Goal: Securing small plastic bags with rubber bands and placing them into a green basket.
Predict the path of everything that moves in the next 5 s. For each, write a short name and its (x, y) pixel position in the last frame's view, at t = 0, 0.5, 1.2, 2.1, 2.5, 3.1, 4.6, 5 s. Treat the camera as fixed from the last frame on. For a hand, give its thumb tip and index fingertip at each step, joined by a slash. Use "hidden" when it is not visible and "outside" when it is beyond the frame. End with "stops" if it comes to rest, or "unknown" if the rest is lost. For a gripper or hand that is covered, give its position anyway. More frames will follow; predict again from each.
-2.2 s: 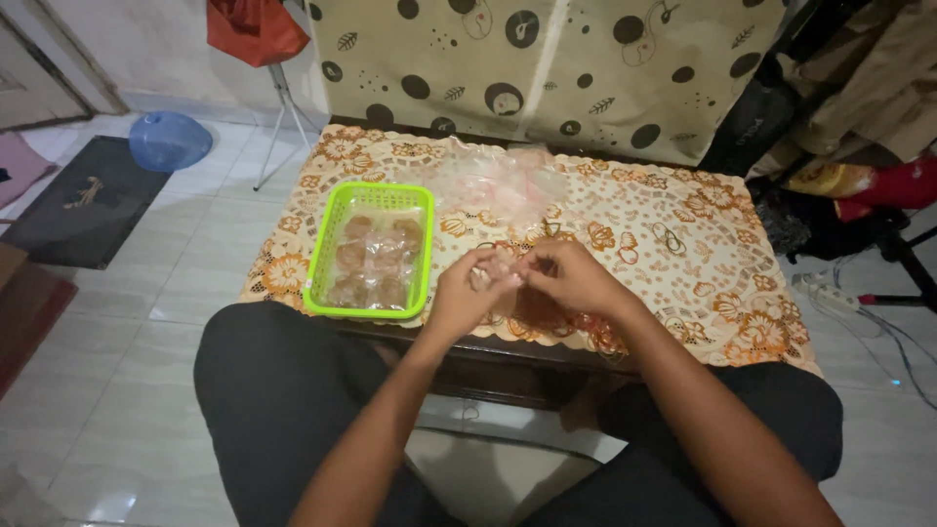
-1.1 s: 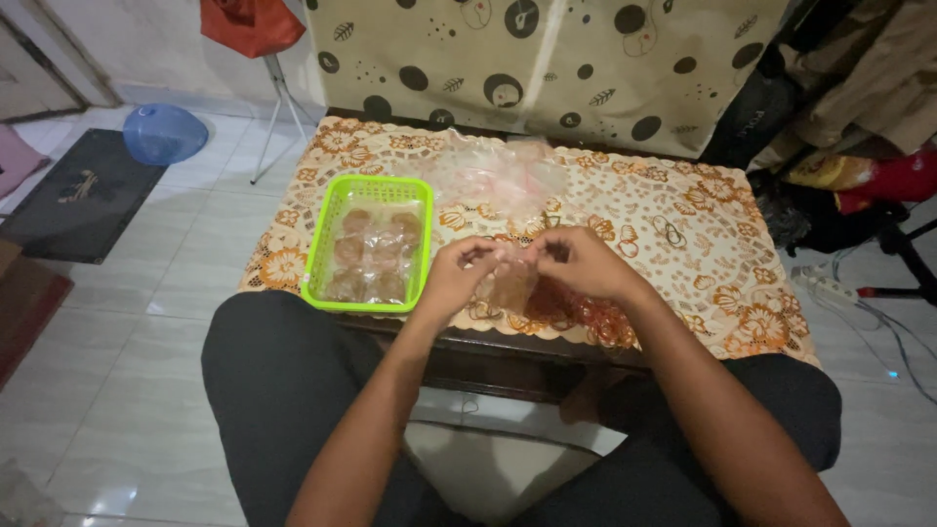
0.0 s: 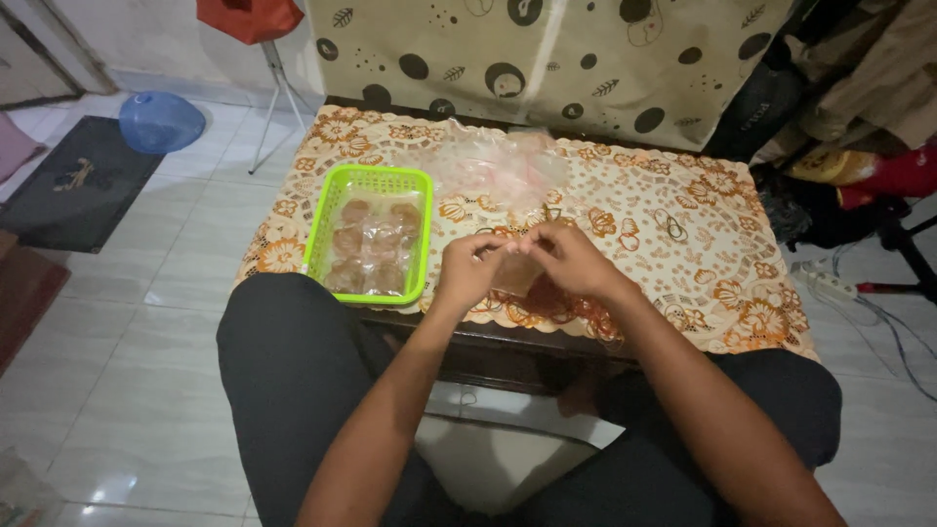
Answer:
small clear plastic bag with brown contents: (515, 268) (506, 261) (486, 273) (494, 273) (497, 275) (502, 272) (493, 250) (507, 244)
left hand: (515, 248)/(515, 240) (497, 238)/(497, 233) (499, 266)/(497, 263) (487, 243)/(493, 283) (487, 242)/(496, 284) (492, 242)/(515, 251) (477, 231)/(476, 222) (522, 270)/(516, 263)
right hand: (526, 254)/(524, 252) (530, 250)/(533, 251) (507, 268)/(509, 269) (494, 270)/(495, 274) (493, 270)/(494, 277) (514, 256)/(516, 262) (511, 257)/(510, 252) (528, 236)/(526, 236)

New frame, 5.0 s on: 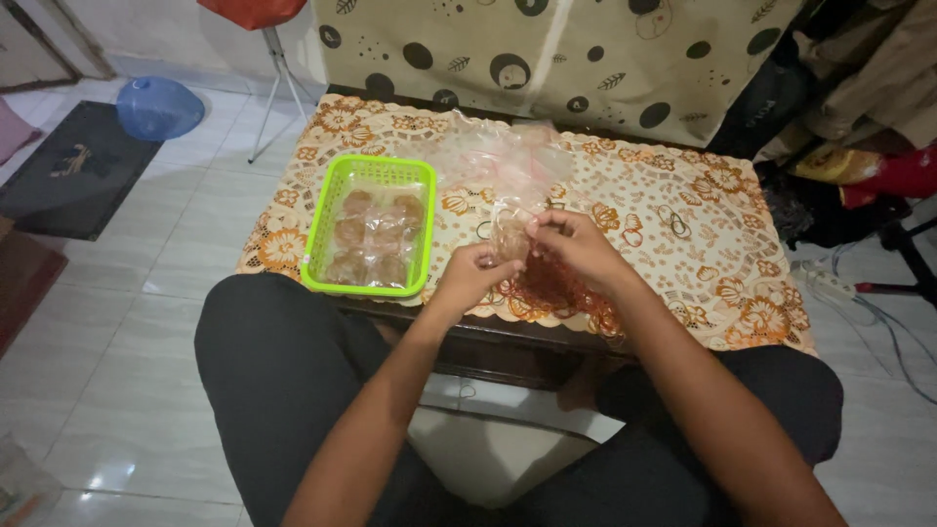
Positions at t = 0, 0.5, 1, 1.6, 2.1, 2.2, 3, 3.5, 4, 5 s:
small clear plastic bag with brown contents: (511, 237) (518, 242) (512, 244) (495, 266) (491, 286) (488, 282) (403, 252) (348, 214) (342, 217) (351, 211)
left hand: (526, 264)/(520, 257) (499, 252)/(506, 255) (488, 251)/(500, 247) (467, 243)/(471, 237) (489, 260)/(488, 253) (481, 255)/(481, 248) (403, 230)/(400, 230) (356, 180)/(360, 181) (354, 201)/(359, 181) (393, 173)/(391, 169)
right hand: (532, 230)/(530, 230) (549, 229)/(545, 224) (534, 274)/(531, 273) (526, 291)/(524, 290) (523, 303)/(514, 301) (522, 302)/(515, 302) (447, 266)/(439, 267) (375, 230)/(380, 234) (364, 223)/(362, 212) (412, 196)/(409, 183)

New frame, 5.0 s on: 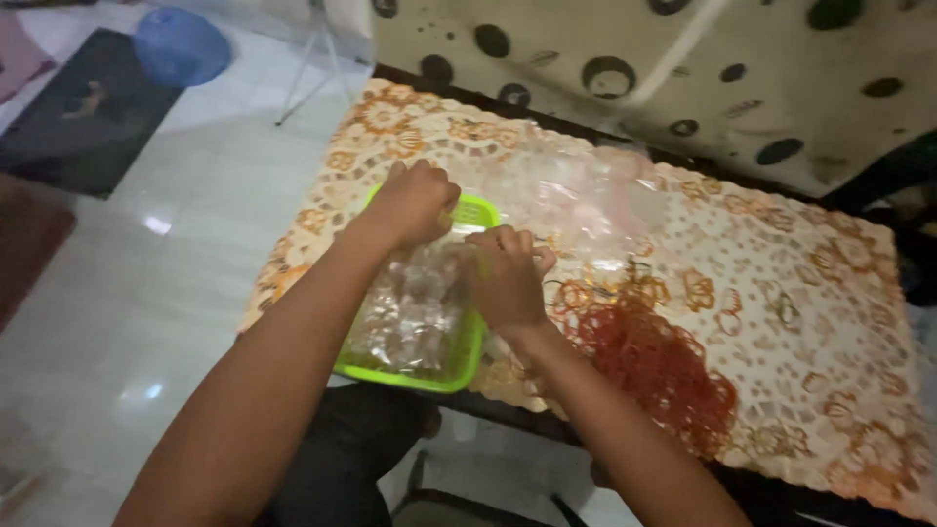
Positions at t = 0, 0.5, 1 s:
left hand: (447, 220)/(444, 213) (510, 237)/(500, 229) (506, 245)/(512, 224)
right hand: (470, 262)/(467, 244) (517, 231)/(520, 233) (540, 226)/(551, 239)

